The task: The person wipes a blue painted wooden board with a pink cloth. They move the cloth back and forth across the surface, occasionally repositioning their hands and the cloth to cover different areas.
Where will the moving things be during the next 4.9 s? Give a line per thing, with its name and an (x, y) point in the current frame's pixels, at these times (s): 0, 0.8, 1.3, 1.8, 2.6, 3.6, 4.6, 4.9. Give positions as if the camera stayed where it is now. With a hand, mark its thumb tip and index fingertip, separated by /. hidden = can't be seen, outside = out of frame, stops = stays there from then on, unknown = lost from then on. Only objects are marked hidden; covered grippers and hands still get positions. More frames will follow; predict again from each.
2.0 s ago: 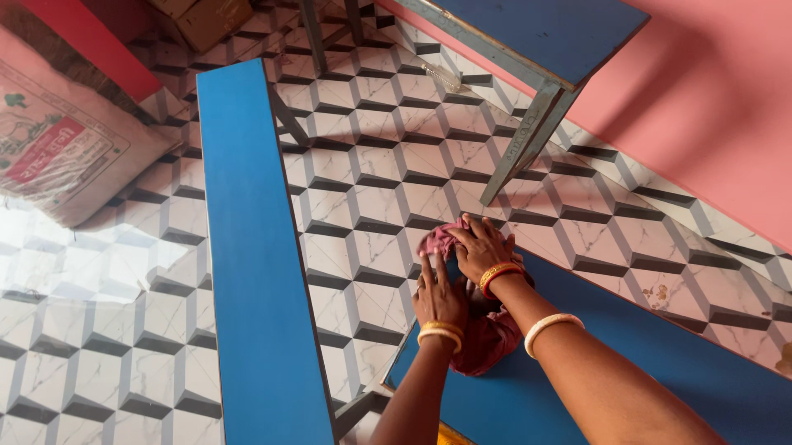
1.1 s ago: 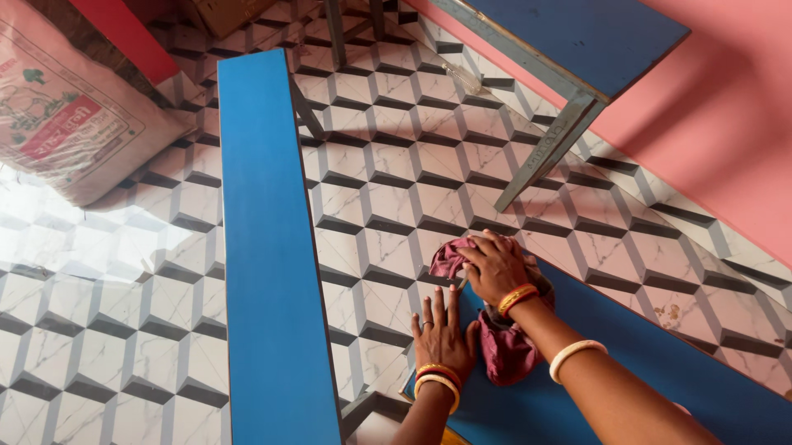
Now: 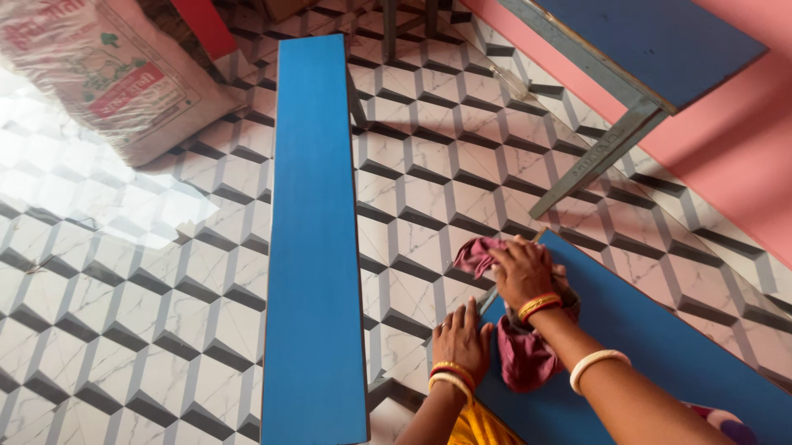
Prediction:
pink cloth: (520, 309) (493, 315) (486, 311) (481, 307) (405, 318) (225, 286) (219, 317) (213, 327)
left hand: (490, 324)/(469, 296) (460, 324)/(445, 328) (452, 321)/(437, 327) (450, 316)/(436, 325) (379, 318)/(363, 284) (245, 367)/(218, 338) (211, 345)/(192, 321) (207, 350)/(186, 324)
right hand: (497, 268)/(492, 251) (444, 283)/(450, 271) (440, 280)/(446, 272) (436, 275)/(442, 267) (360, 283)/(367, 273) (228, 308)/(223, 279) (227, 345)/(228, 315) (219, 350)/(216, 325)

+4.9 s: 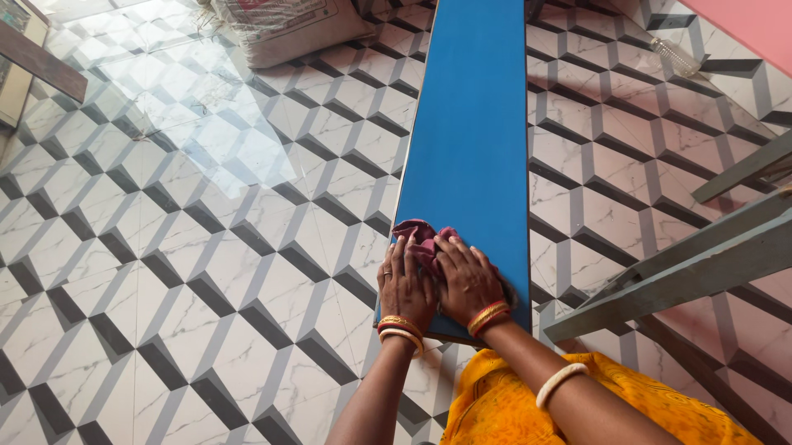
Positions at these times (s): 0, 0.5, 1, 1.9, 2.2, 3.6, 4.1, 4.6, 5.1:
pink cloth: (433, 251) (431, 227) (444, 258) (425, 275) (442, 278) (469, 241) (440, 242) (428, 205) (448, 237)
left hand: (426, 274)/(409, 241) (411, 251)/(386, 231) (413, 261)/(405, 237) (354, 265)/(380, 256) (393, 266)/(392, 255) (442, 260)/(411, 232) (446, 261)/(412, 230) (445, 264)/(415, 237) (442, 266)/(413, 238)
right hand: (437, 276)/(436, 250) (418, 249)/(408, 226) (413, 304)/(407, 274) (391, 331)/(393, 317) (408, 326)/(407, 314) (453, 264)/(450, 255) (418, 273)/(409, 252) (413, 218)/(410, 211) (430, 260)/(425, 248)

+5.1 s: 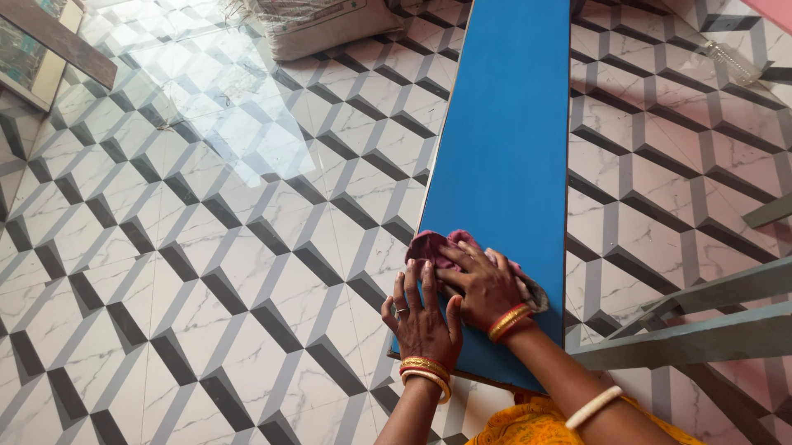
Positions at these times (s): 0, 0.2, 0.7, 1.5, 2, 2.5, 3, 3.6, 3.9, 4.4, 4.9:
pink cloth: (464, 262) (468, 258) (465, 228) (508, 216) (505, 201) (505, 209) (506, 209) (504, 213) (504, 211) (493, 228) (490, 227)
left hand: (456, 295)/(426, 262) (456, 293)/(427, 261) (454, 293)/(422, 265) (450, 294)/(422, 271) (448, 297)/(423, 275) (446, 295)/(423, 271) (447, 292)/(423, 271) (446, 297)/(422, 271) (446, 295)/(422, 273) (439, 293)/(409, 270) (418, 287)/(389, 282)
right hand: (443, 285)/(438, 271) (452, 281)/(447, 268) (450, 247)/(445, 233) (491, 232)/(489, 222) (485, 214)/(485, 204) (486, 227)/(487, 215) (485, 226)/(486, 217) (485, 229)/(486, 220) (484, 229)/(484, 217) (480, 248)/(475, 236) (480, 250)/(473, 239)

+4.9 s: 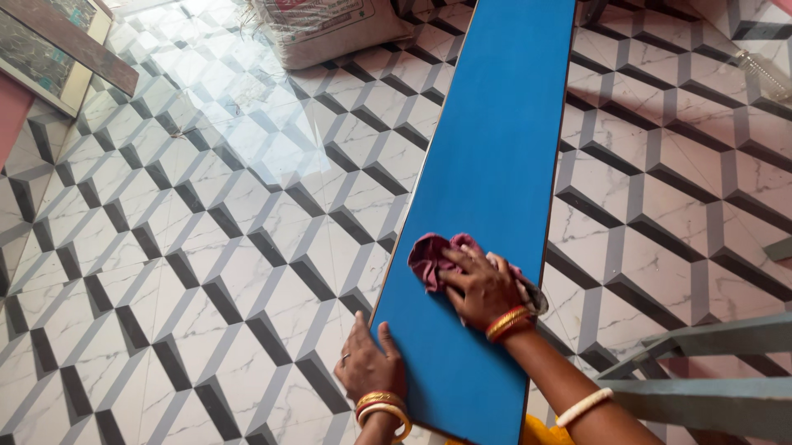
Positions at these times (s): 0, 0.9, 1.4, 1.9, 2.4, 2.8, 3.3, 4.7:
pink cloth: (460, 266) (504, 355) (479, 282) (427, 321) (429, 239) (417, 304) (462, 270) (475, 274)
left hand: (381, 323)/(357, 313) (405, 386)/(392, 394) (407, 379)/(393, 379) (396, 375)/(384, 371) (392, 344)/(378, 342) (394, 358)/(377, 348) (439, 301)/(422, 267) (449, 292)/(434, 261)
right hand: (448, 289)/(443, 276) (499, 390)/(490, 370) (469, 301)/(464, 287) (420, 348)/(412, 332) (417, 254)/(415, 245) (407, 326)/(399, 312) (451, 292)/(449, 281) (461, 293)/(465, 283)

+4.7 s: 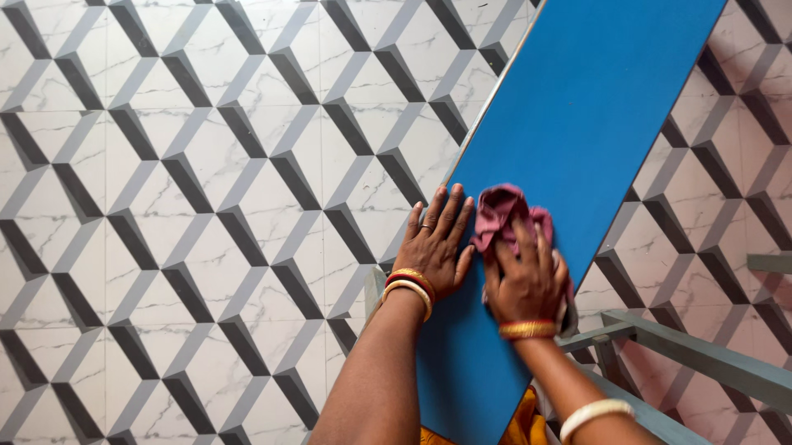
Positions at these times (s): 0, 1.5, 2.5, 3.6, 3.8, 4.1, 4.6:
pink cloth: (515, 235) (580, 199) (525, 219) (497, 186) (492, 190) (523, 142) (566, 135)
right hand: (487, 254)/(497, 240) (548, 207)/(562, 200) (493, 234)/(501, 218) (472, 209)/(472, 189) (467, 211)/(465, 191) (491, 159)/(495, 143) (531, 149)/(544, 138)

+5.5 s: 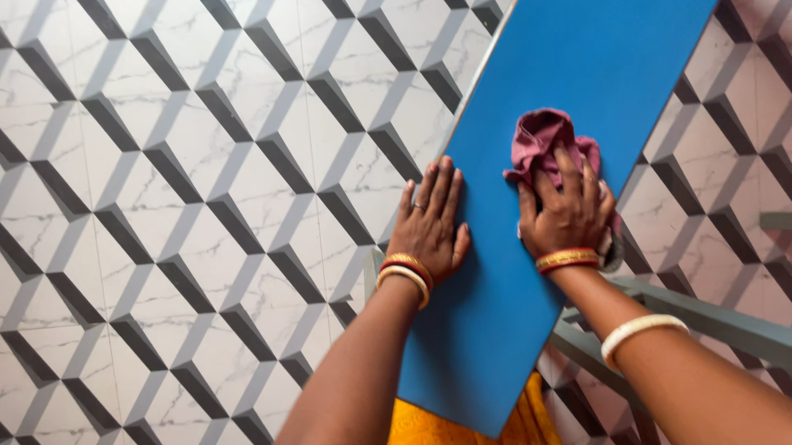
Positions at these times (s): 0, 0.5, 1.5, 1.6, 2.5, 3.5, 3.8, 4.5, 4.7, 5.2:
pink cloth: (557, 163) (557, 157) (565, 134) (556, 161) (624, 51) (580, 40) (543, 82) (512, 106) stops
left hand: (463, 227)/(452, 170) (499, 161)/(491, 105) (492, 164)/(485, 110) (493, 164)/(486, 110) (490, 166)/(481, 113) (492, 165)/(487, 109) (490, 171)/(482, 111) (482, 199)/(471, 140) (478, 207)/(465, 149) (480, 205)/(462, 150)
right hand: (520, 184)/(534, 169) (520, 179)/(532, 162) (533, 161)/(546, 150) (523, 184)/(536, 172) (592, 82)/(602, 73) (543, 66)/(554, 55) (510, 106)/(519, 92) (477, 127)/(487, 105) (476, 134)/(485, 113) (475, 135)/(483, 115)

